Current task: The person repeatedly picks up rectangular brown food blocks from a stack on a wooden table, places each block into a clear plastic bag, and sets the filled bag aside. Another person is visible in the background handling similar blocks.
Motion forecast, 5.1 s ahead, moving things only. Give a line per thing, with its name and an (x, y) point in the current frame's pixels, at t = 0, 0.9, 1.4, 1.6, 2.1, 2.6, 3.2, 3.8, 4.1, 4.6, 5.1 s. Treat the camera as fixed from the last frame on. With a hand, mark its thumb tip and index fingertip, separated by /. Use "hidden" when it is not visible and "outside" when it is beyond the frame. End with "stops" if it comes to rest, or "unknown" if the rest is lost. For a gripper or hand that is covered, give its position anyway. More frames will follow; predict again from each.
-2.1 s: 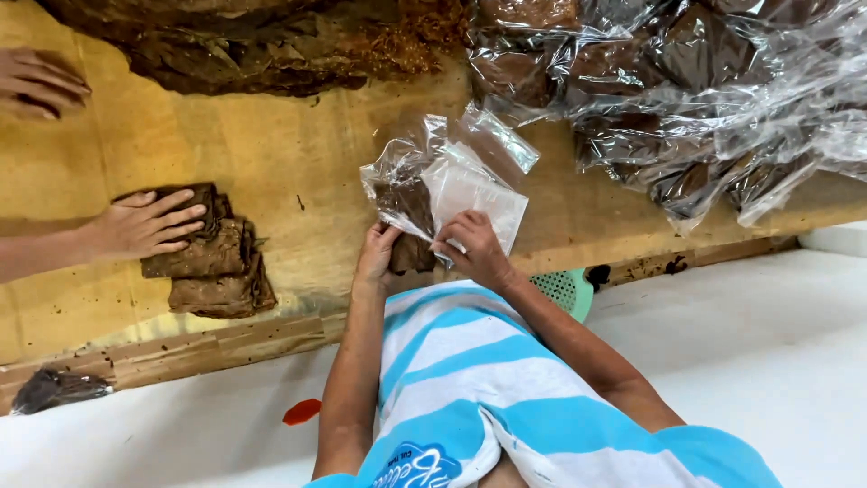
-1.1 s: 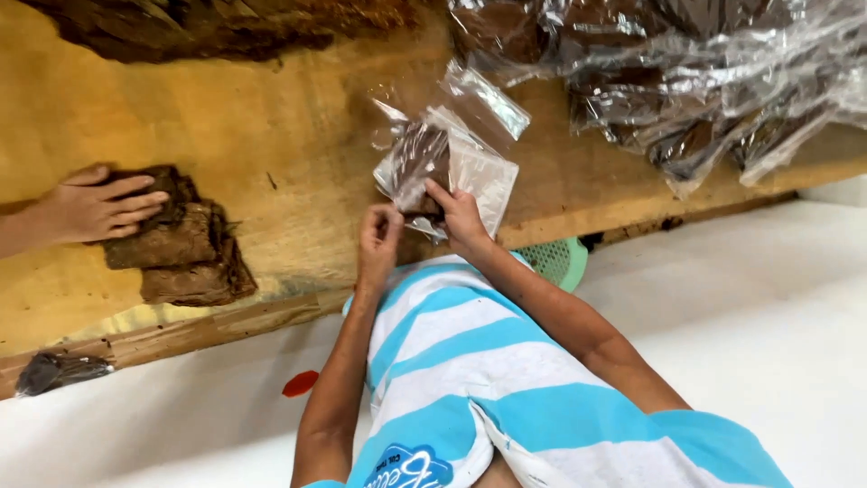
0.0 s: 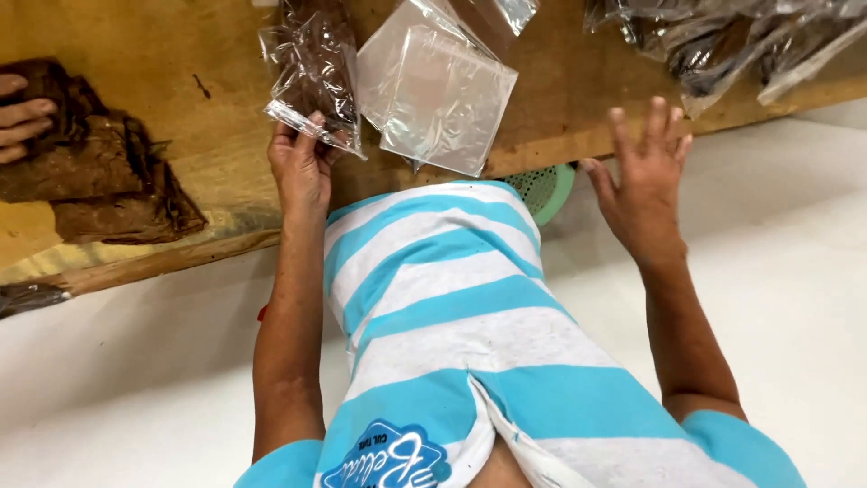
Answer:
brown block in clear plastic bag: (317, 65) (317, 55) (306, 52) (311, 59) (325, 63) (346, 62) (333, 91) (383, 104) (424, 74) outside outside
left hand: (320, 106)/(308, 112) (321, 96)/(308, 104) (313, 103)/(300, 112) (316, 107)/(303, 115) (336, 115)/(325, 120) (352, 112)/(335, 110) (326, 112)/(294, 106) (351, 129)/(345, 133) (309, 109)/(304, 104) (297, 116)/(298, 114) (329, 121)/(328, 117)
right hand: (583, 161)/(599, 108) (552, 179)/(540, 148) (518, 198)/(540, 211) (456, 204)/(439, 191) (364, 169)/(373, 132) (361, 192)/(369, 194) (359, 224)/(370, 218) (404, 123)/(383, 88) (453, 69)/(449, 35) outside outside

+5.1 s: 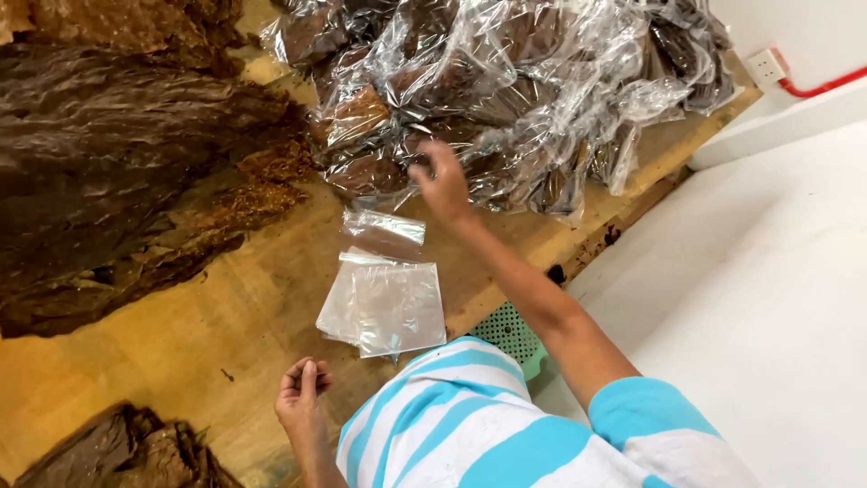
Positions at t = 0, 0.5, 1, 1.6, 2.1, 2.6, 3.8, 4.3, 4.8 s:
stack of folded plastic bags: (390, 306) (385, 310) (379, 308) (376, 309) (375, 308) (374, 310) (348, 322) stops
clear plastic bag: (383, 232) (383, 232) (383, 232) (383, 232) (383, 232) (382, 233) (389, 228) (405, 279) (362, 294)
left hand: (308, 364)/(308, 361) (322, 359)/(324, 353) (325, 355)/(327, 352) (360, 347)/(353, 339) (370, 336)/(362, 327) (361, 338)/(358, 330) (373, 267)/(396, 262) (361, 289)/(360, 302) (305, 323)/(304, 323)
right hand: (411, 171)/(419, 149) (409, 330)/(403, 295) (411, 310)/(414, 312) (408, 320)/(415, 321) (402, 324)/(400, 312) (411, 237)/(426, 224) (453, 206)/(430, 197) (443, 237)/(421, 227) (435, 257)/(438, 255)

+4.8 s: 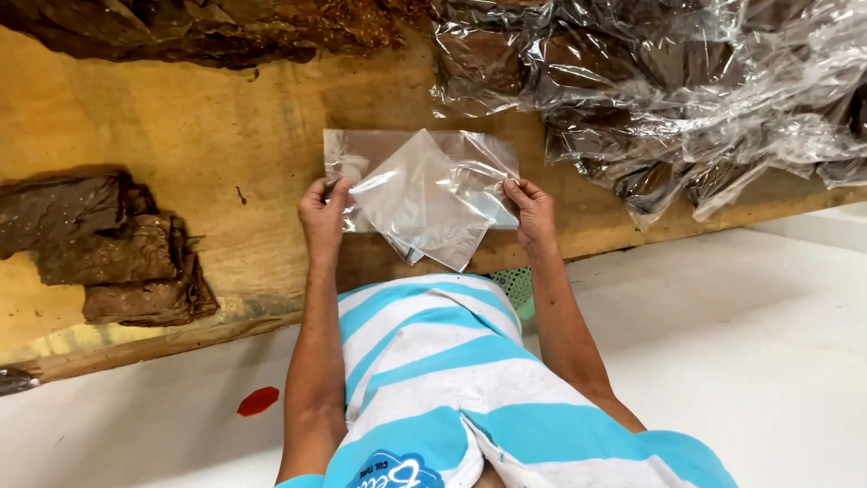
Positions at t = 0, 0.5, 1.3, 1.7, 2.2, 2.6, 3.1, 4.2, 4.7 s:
clear plastic bag: (423, 179) (425, 181) (392, 145) (468, 137) (610, 128) (535, 155) (396, 159) (314, 137) (300, 160)
clear plastic bag: hidden hidden hidden (364, 151) (374, 152) (393, 123) stops
left hand: (348, 178)/(347, 177) (326, 178)/(333, 181) (384, 199)/(359, 201) (346, 189)/(331, 197) (323, 198)/(310, 206) (384, 210)/(322, 154) (362, 175)/(380, 140) (329, 186)/(342, 173) (322, 190)/(335, 182)
right hand: (505, 180)/(508, 180) (530, 168)/(528, 186) (370, 193)/(375, 178) (510, 128)/(499, 138) (706, 112)/(681, 112) (581, 119)/(566, 106) (439, 164)/(439, 151) (426, 182)/(388, 197) (415, 197)/(413, 194)

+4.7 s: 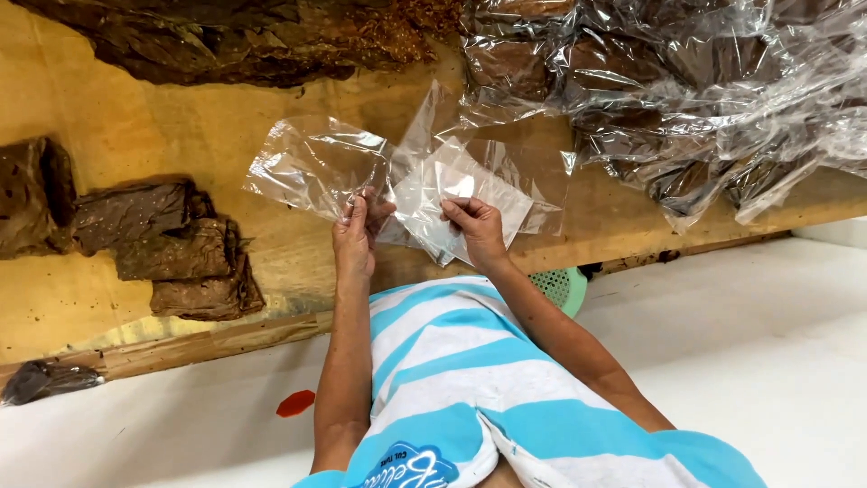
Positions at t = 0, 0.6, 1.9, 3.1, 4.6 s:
clear plastic bag: (339, 169) (367, 175) (397, 195) (379, 217) (381, 216)
left hand: (358, 196)/(370, 189) (422, 232)/(415, 190) (439, 209)/(433, 208) (451, 215)/(431, 215) (450, 215)/(439, 209)
right hand: (444, 202)/(443, 200) (425, 230)/(431, 230) (440, 211)/(449, 232) (442, 222)/(443, 217) (459, 207)/(457, 207)

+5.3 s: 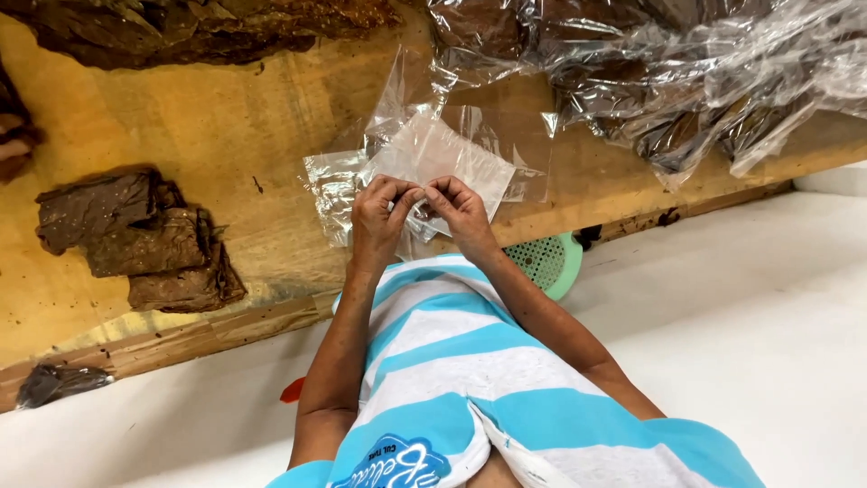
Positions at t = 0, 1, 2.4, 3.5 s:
clear plastic bag: (358, 197) (360, 192) (363, 168) (373, 173)
left hand: (421, 189)/(419, 191) (400, 192)/(395, 196) (390, 180)/(389, 182) (412, 185)/(403, 180)
right hand: (429, 189)/(426, 188) (416, 196)/(419, 194) (408, 174)/(408, 177) (432, 138)/(455, 150)

